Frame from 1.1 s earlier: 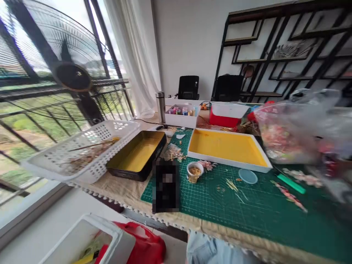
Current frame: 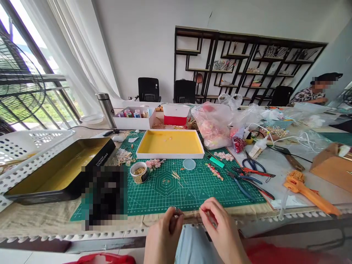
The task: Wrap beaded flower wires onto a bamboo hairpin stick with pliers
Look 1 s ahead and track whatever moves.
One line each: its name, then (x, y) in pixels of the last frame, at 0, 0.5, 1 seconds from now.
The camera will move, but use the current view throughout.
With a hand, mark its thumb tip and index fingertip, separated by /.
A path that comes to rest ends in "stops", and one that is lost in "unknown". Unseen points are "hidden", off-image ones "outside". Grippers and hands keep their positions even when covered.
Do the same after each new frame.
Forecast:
left hand: (179, 214)/(179, 222) (177, 208)/(181, 208) (176, 207)/(180, 209)
right hand: (203, 210)/(202, 216) (201, 205)/(199, 206) (203, 204)/(200, 202)

